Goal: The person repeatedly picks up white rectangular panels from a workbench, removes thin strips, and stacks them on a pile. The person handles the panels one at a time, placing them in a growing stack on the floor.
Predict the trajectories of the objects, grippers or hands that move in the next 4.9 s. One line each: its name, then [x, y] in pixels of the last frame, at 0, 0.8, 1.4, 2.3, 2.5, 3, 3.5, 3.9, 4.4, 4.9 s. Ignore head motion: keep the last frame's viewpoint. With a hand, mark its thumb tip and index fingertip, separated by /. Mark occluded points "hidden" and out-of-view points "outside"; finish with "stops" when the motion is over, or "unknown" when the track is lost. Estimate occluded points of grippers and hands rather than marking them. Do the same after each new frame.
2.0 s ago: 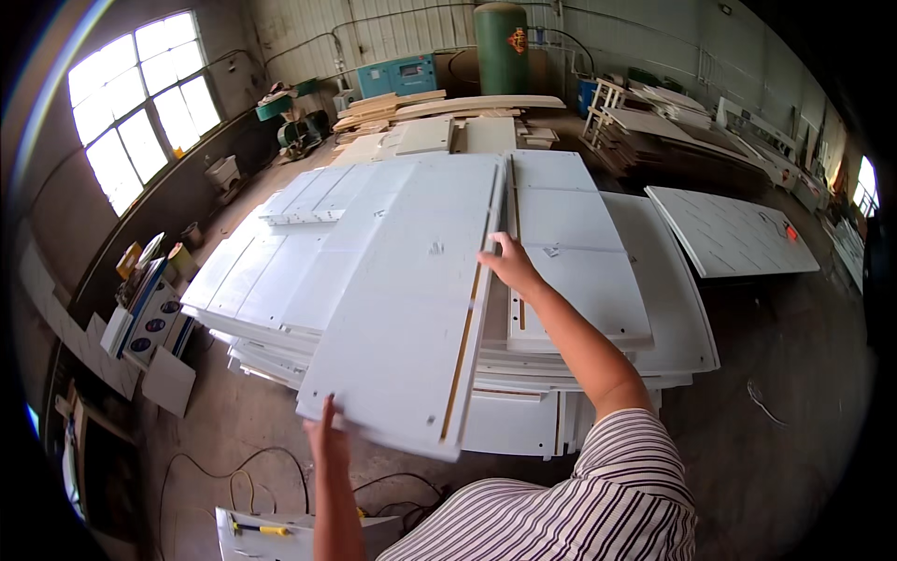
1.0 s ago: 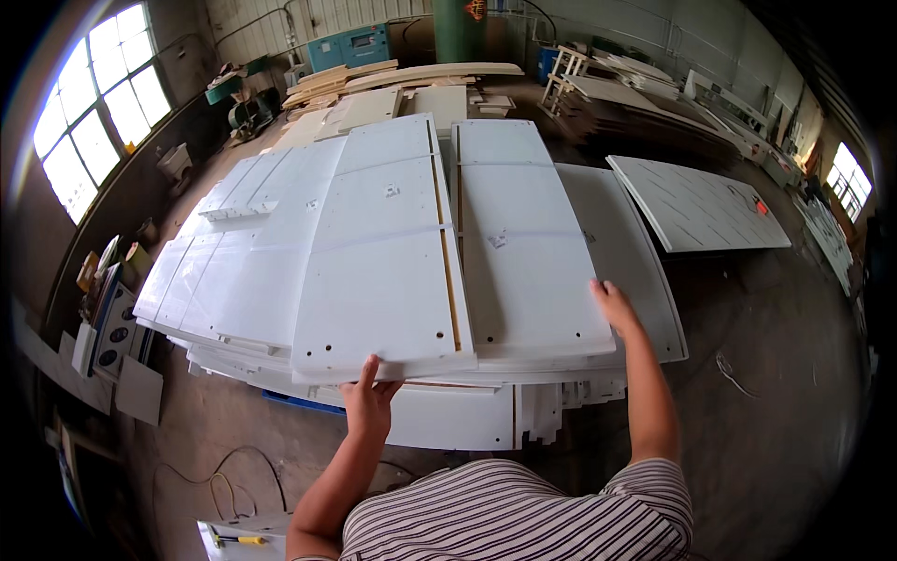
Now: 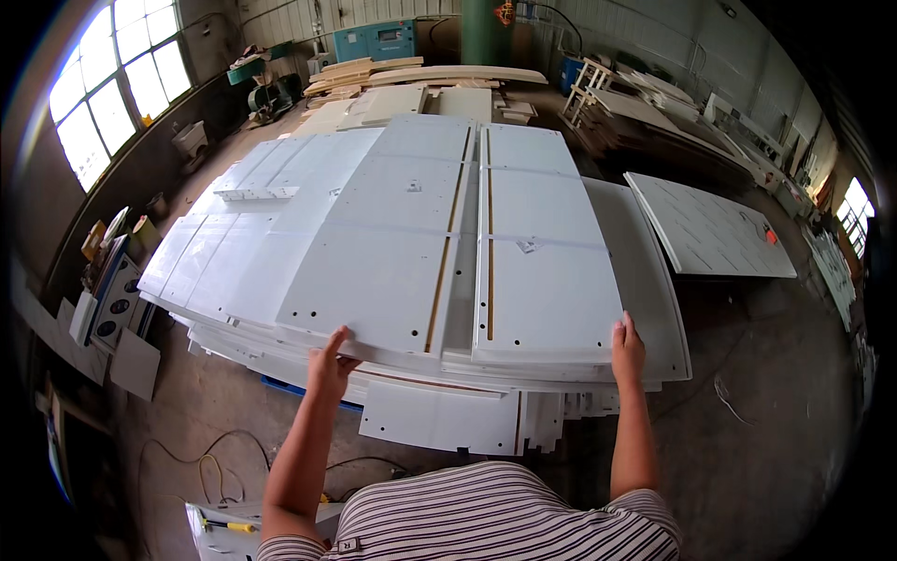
strapped white grooved panel bundle: [397, 229] [403, 228] [402, 229] [402, 214] [407, 223] [426, 230] [443, 230] [471, 230] [440, 223] [438, 225]
left hand: [342, 331]/[348, 333] [361, 332]/[365, 338] [267, 357]/[295, 359] [364, 230]/[348, 213] [390, 237]/[368, 210] [412, 235]/[392, 211] [422, 233]/[410, 213] [430, 238]/[415, 214] [365, 262]/[361, 236] [275, 299]/[282, 300]
right hand: [620, 325]/[626, 314] [636, 315]/[636, 304] [473, 366]/[474, 329] [420, 375]/[395, 322] [418, 375]/[408, 321] [432, 374]/[429, 329] [440, 366]/[444, 324] unknown

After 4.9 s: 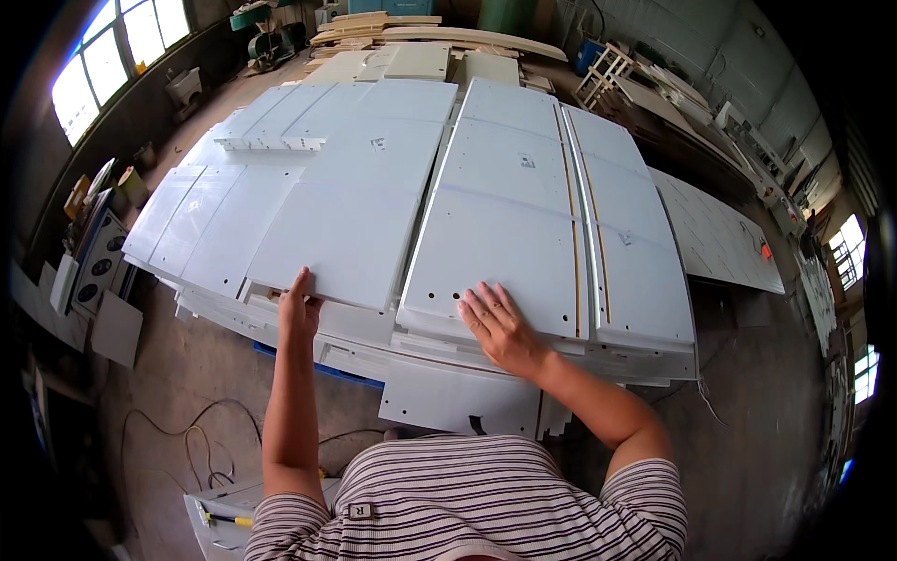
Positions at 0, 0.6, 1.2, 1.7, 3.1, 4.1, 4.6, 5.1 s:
strapped white grooved panel bundle: [502, 203] [502, 203] [506, 208] [494, 215] [476, 221] stops
strapped white grooved panel bundle: [631, 229] [631, 229] [622, 249] [626, 257] [619, 237] hidden hidden [609, 257]
left hand: [303, 275]/[307, 275] [291, 290]/[302, 292] [401, 315]/[409, 315] [385, 343]/[385, 340] [444, 402]/[435, 394] outside outside outside
right hand: [486, 335]/[470, 312] [466, 345]/[449, 326] [681, 291]/[680, 300] [675, 312]/[674, 314] [643, 260]/[658, 233] [481, 340]/[497, 271] [410, 303]/[396, 251] [363, 357]/[352, 313]

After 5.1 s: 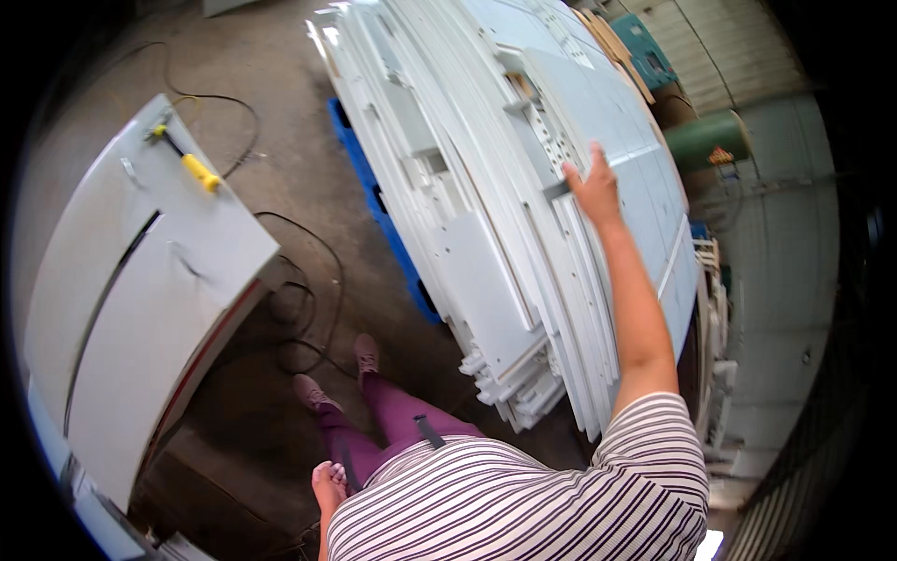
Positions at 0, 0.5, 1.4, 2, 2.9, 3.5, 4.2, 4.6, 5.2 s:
left hand: [324, 466]/[328, 463] [322, 468]/[325, 465] [277, 536]/[280, 530] [258, 553]/[261, 548] outside outside outside [114, 500]/[117, 495] [84, 466]/[88, 457]
right hand: [564, 167]/[591, 143] [340, 395]/[306, 370] [187, 486]/[167, 481] [176, 539]/[171, 535] [108, 498]/[109, 494] [77, 410]/[83, 400] [67, 383]/[62, 359] [57, 366]/[50, 342] unknown

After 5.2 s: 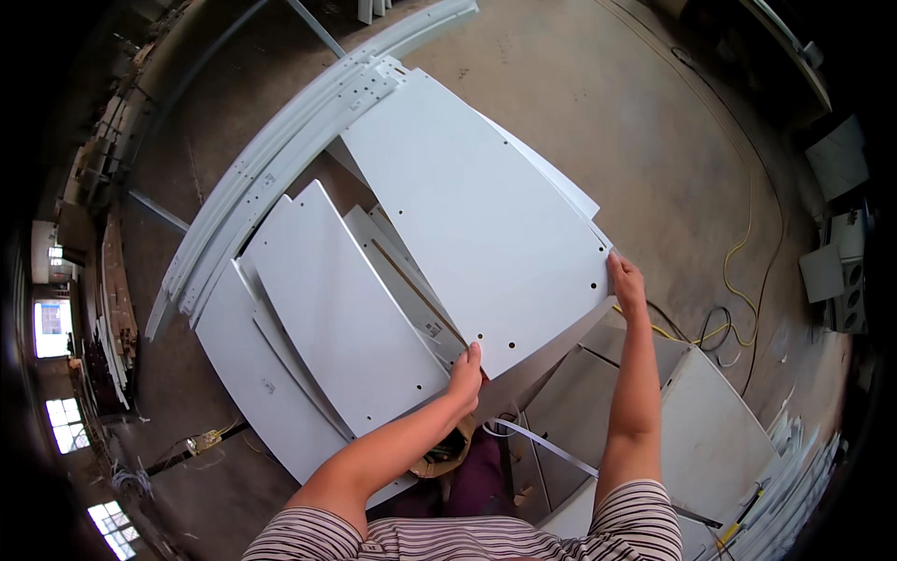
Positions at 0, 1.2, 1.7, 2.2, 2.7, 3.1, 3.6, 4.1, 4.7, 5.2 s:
plain white panel with drilled holes: [484, 224] [631, 478] [686, 475] [727, 448] [727, 448] [727, 448] [727, 448] [727, 448] [727, 448] hidden
white panel with brown groove and label: hidden [475, 217] [475, 217] [475, 217] [464, 205] [457, 213] [442, 368] [464, 454] outside [661, 557]
left hand: [469, 347]/[480, 348] outside outside [352, 509]/[356, 510] [390, 519]/[398, 519] [411, 474]/[421, 474] [451, 469]/[461, 448] [411, 528]/[428, 516] outside [541, 560]/[531, 552]
right hand: [610, 260]/[605, 267] [674, 514]/[663, 510] [700, 520]/[700, 519] [525, 349]/[534, 345] [508, 327]/[515, 334] [505, 343]/[514, 349] [506, 467]/[513, 467] [607, 386]/[607, 395] outside outside

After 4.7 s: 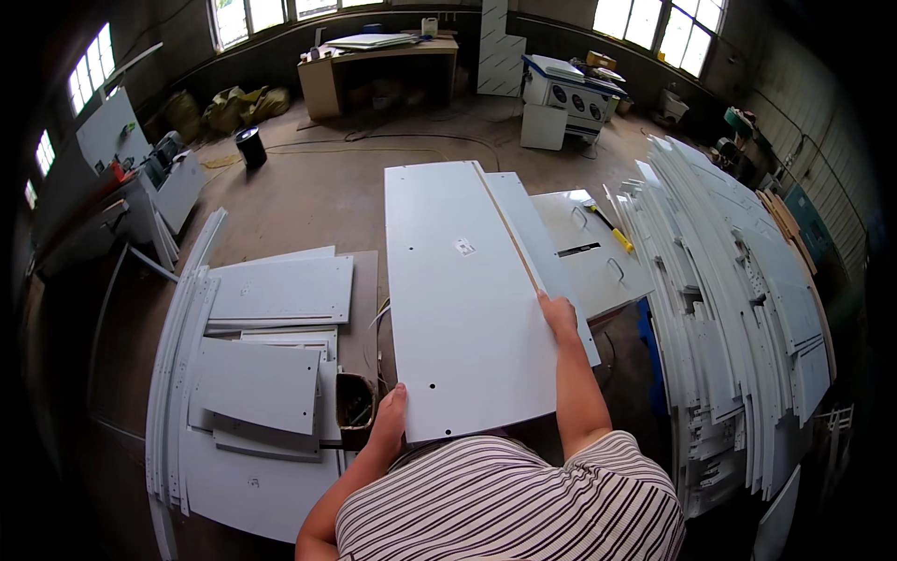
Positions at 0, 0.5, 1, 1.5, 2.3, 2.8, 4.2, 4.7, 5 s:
white panel with brown groove and label: [467, 292] [522, 276] [523, 273] [555, 286] [558, 288] [563, 275] [563, 275] [559, 285] [567, 285]
translucent white plastic strap: [420, 300] [420, 300] [420, 300] [420, 300] [420, 300] [455, 275] [544, 228] [533, 191] [533, 191]
left hand: [400, 387]/[420, 390] [469, 371]/[469, 383] [482, 389]/[477, 395] [516, 374]/[503, 370] [539, 337]/[536, 341] [428, 265]/[432, 267] [580, 168]/[570, 169] [548, 339]/[535, 331] [557, 408]/[553, 412]
right hand: [538, 292]/[551, 308] [573, 302]/[586, 311] [582, 332]/[573, 348] [617, 351]/[608, 368] [647, 356]/[639, 366] [649, 323]/[647, 327] [593, 245]/[591, 243] [642, 351]/[639, 360] [645, 349]/[636, 362]

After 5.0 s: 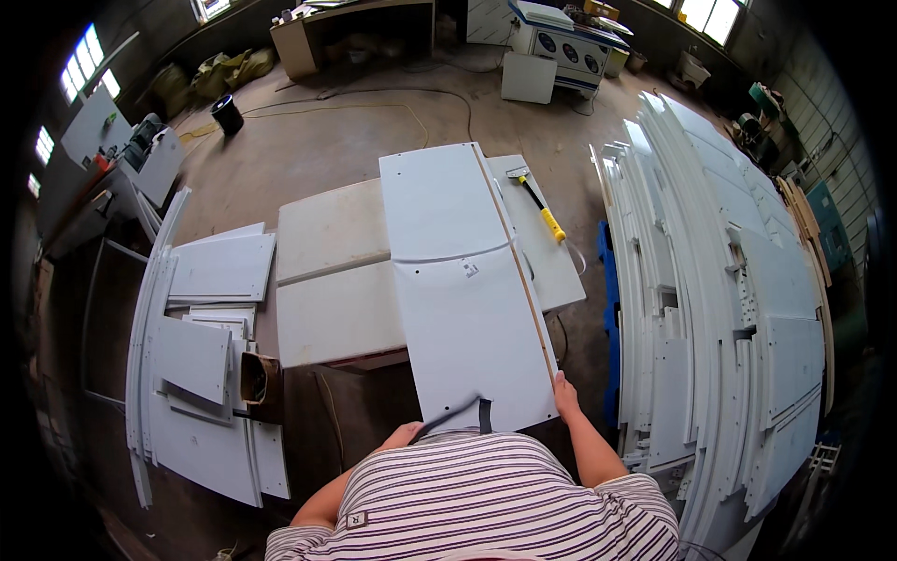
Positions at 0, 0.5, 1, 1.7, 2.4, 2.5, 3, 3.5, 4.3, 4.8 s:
white panel with brown groove and label: [460, 280] [470, 281] [460, 281] [469, 278] [445, 230] [443, 222] stops
translucent white plastic strap: [451, 257] [464, 233] [453, 230] [461, 229] [430, 178] [428, 173] stops
translucent white plastic strap: hidden hidden hidden hidden [324, 270] [324, 270] [324, 270] [314, 215] [437, 214] [432, 209]
left hand: [422, 425]/[423, 426] [436, 425]/[435, 426] [414, 429]/[416, 429] [411, 424]/[413, 424] [408, 409]/[410, 411] [406, 392]/[409, 396] [332, 297]/[340, 300] [323, 236]/[334, 243] [311, 171]/[307, 163] [337, 164]/[335, 161]
right hand: [561, 371]/[553, 381] [568, 390]/[551, 391] [483, 376]/[473, 384] [484, 383]/[476, 390] [501, 338]/[499, 340] [495, 329]/[492, 335] [500, 331]/[502, 349] [481, 295]/[488, 296] [557, 210]/[558, 223] [510, 215]/[509, 220]

